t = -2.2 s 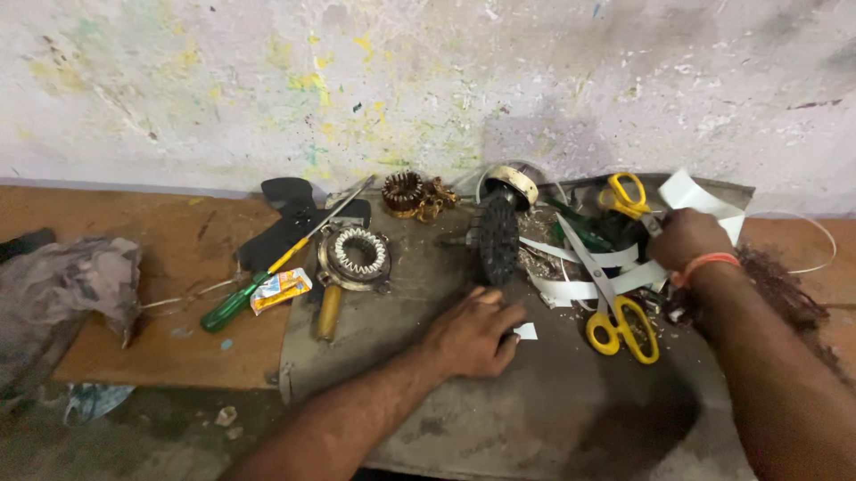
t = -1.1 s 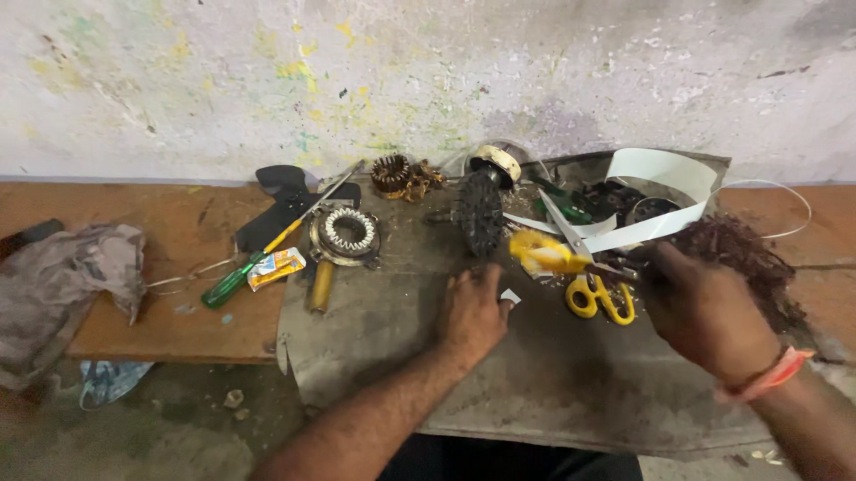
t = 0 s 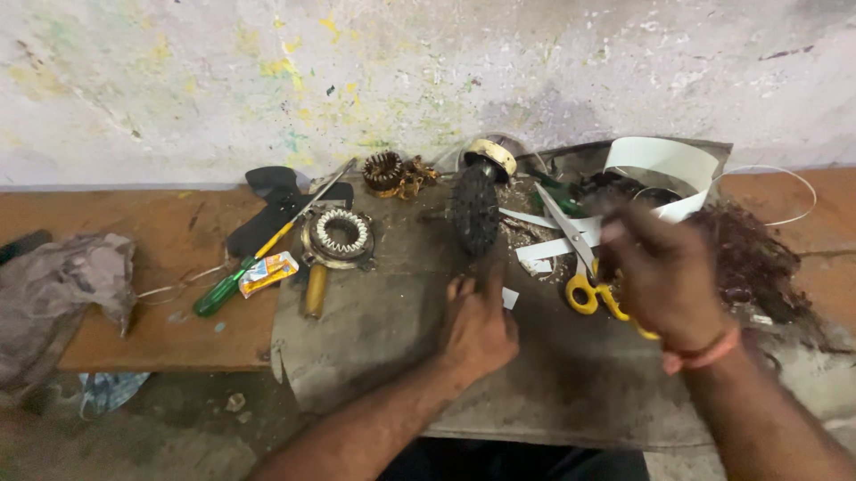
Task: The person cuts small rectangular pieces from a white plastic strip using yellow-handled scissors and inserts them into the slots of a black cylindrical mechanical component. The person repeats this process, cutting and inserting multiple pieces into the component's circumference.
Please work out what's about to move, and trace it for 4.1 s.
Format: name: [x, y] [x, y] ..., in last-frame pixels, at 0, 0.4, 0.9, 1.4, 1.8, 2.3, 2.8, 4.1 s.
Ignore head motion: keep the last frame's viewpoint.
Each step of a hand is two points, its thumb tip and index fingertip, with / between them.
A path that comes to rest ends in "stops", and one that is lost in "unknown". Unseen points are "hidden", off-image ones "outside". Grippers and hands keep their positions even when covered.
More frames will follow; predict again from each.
yellow-handled scissors: [634, 318] [625, 316] [620, 317] [625, 332] [612, 332] [619, 322] stops
small white plastic piece: [510, 298] [511, 296] [508, 294] [509, 293] [508, 290] [509, 290] [510, 291] [444, 198]
left hand: [503, 317]/[495, 261] [502, 320]/[498, 260] [502, 322]/[496, 264] [511, 332]/[476, 258] [493, 311]/[494, 239] [486, 306]/[498, 258] [487, 305]/[498, 268] [438, 212]/[438, 199]
right hand: [606, 234]/[592, 211] [525, 297]/[531, 289] [523, 294]/[528, 291] [529, 298]/[531, 288] [530, 310]/[515, 291] [535, 313]/[515, 294] [539, 327]/[517, 301] [545, 325]/[537, 310]

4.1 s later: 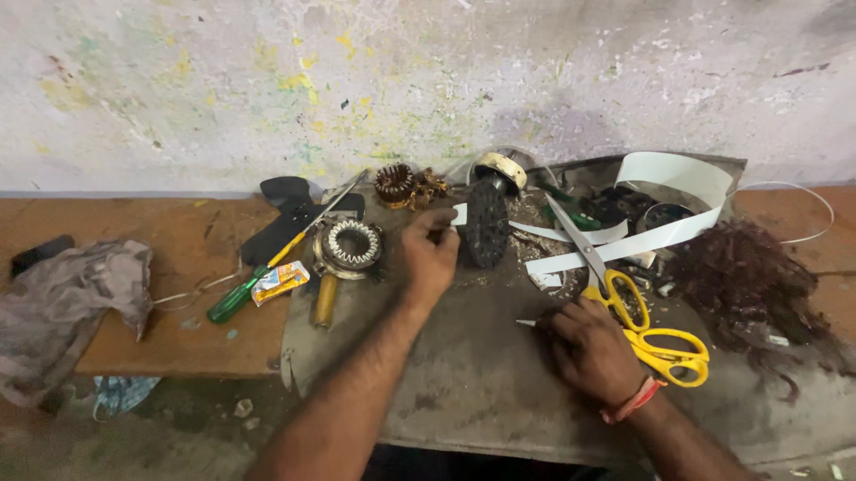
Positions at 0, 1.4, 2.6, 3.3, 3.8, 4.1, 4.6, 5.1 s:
small white plastic piece: [459, 214] [517, 286] [523, 333] stops
left hand: [452, 228]/[452, 214] [507, 291]/[501, 284] [518, 329]/[517, 280] [514, 326]/[512, 290] [512, 330]/[518, 307] [512, 330]/[518, 311] [511, 332]/[520, 315] [507, 339]/[520, 328]
right hand: [558, 344]/[550, 328] [568, 318]/[571, 306] [534, 332]/[531, 319] [533, 335]/[533, 324] [534, 335]/[527, 323] [534, 336]/[531, 329] [538, 344]/[533, 336] [556, 359]/[537, 334]

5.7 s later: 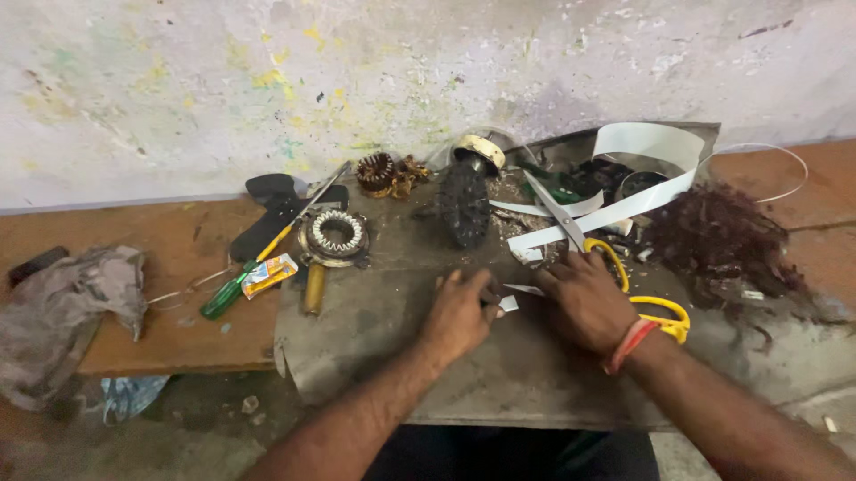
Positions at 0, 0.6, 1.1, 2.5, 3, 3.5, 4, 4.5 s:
yellow-handled scissors: [634, 311] [643, 312] [631, 313] [633, 323] [620, 304] [619, 302] [624, 312] [630, 297]
small white plastic piece: [508, 303] [513, 292] [515, 292] [518, 292] [517, 283] stops
left hand: [502, 311]/[494, 286] [517, 307]/[504, 261] [517, 308]/[510, 256] [520, 318]/[492, 256] [503, 299]/[491, 236] [496, 301]/[512, 254] [496, 293]/[506, 259] [511, 281]/[511, 250]
right hand: [559, 308]/[539, 277] [543, 289]/[546, 282] [533, 290]/[539, 282] [539, 281]/[544, 277] [537, 302]/[522, 283] [540, 308]/[522, 285] [547, 329]/[527, 301] [551, 312]/[542, 292]

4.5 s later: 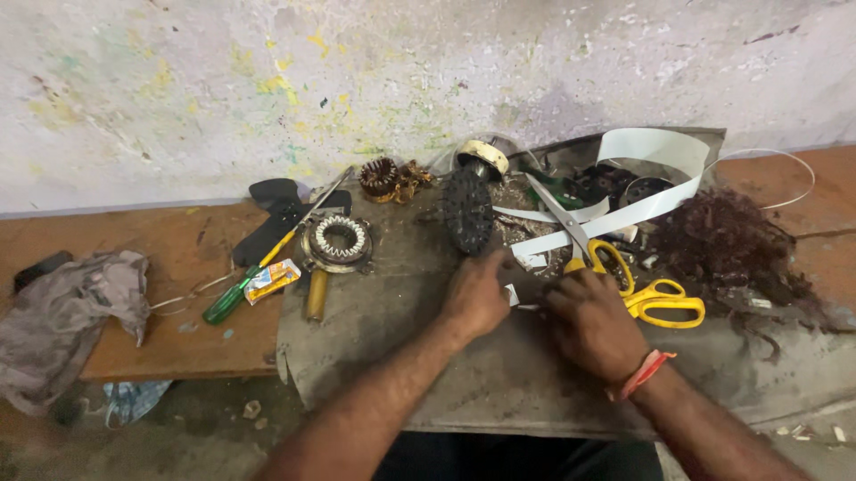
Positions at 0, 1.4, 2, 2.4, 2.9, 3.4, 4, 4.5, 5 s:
yellow-handled scissors: [629, 306] [621, 278] stops
small white plastic piece: [511, 295] [478, 164] [480, 160] [480, 167] [477, 171] [470, 159] [469, 165] [466, 185] [471, 191]
left hand: [510, 289]/[508, 258] [470, 159]/[470, 152] [475, 159]/[469, 153] [471, 165]/[470, 155] [469, 168]/[472, 154] [463, 160]/[462, 152] [463, 168]/[465, 162] [450, 155]/[468, 157] [468, 166]/[479, 161]
right hand: [550, 321]/[541, 302] [485, 165]/[488, 161] [484, 168]/[491, 167] [488, 167]/[491, 162] [484, 174]/[487, 168] [472, 171]/[472, 151] [469, 173]/[473, 156] [468, 194]/[471, 183] [475, 198]/[479, 191]

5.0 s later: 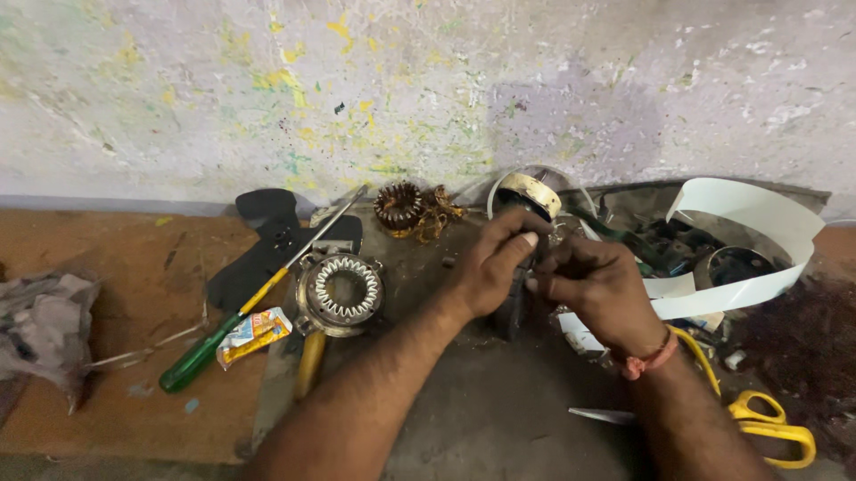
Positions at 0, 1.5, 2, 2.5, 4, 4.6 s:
black slotted cylindrical stator: [516, 285] [515, 277] [517, 278] [518, 278] [542, 286] [536, 277]
left hand: [530, 240]/[544, 233] [526, 238]/[541, 230] [522, 234]/[537, 225] [520, 232]/[537, 223] [516, 256]/[487, 264] [512, 238]/[496, 234]
right hand: [534, 285]/[540, 276] [529, 287]/[549, 278] [539, 283]/[546, 275] [538, 281]/[544, 271] [535, 346]/[525, 229] [532, 342]/[528, 221]

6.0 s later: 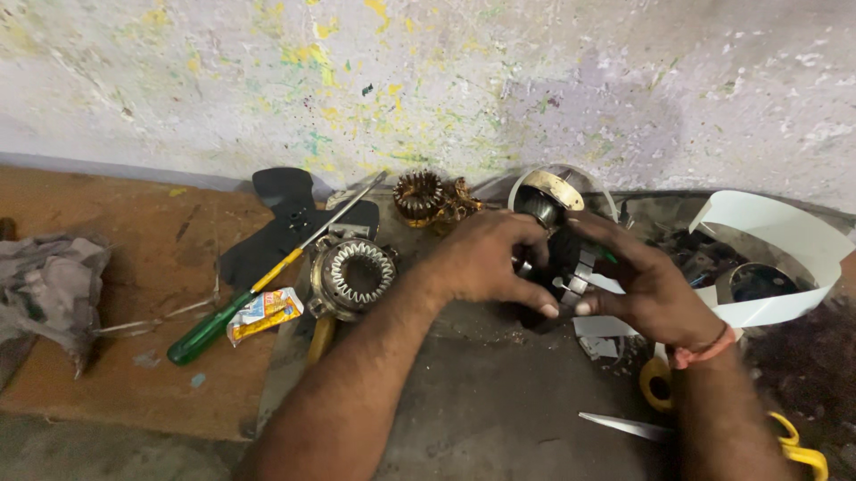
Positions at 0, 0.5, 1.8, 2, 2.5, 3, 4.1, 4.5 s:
black slotted cylindrical stator: [562, 275] [564, 275] [560, 275] [561, 274] [564, 271] [563, 271] [534, 252] [532, 252]
left hand: [553, 316]/[535, 264] [551, 319]/[534, 271] [550, 280]/[538, 258] [549, 278]/[541, 252] [542, 272]/[538, 245] [540, 264]/[536, 237] [502, 240]/[497, 236] [502, 239]/[496, 233]
right hand: [581, 309]/[574, 230] [579, 293]/[574, 231] [583, 291]/[574, 224] [587, 290]/[578, 222] [585, 289]/[589, 222] [586, 287]/[598, 219] [549, 284]/[542, 247] [550, 282]/[540, 240]

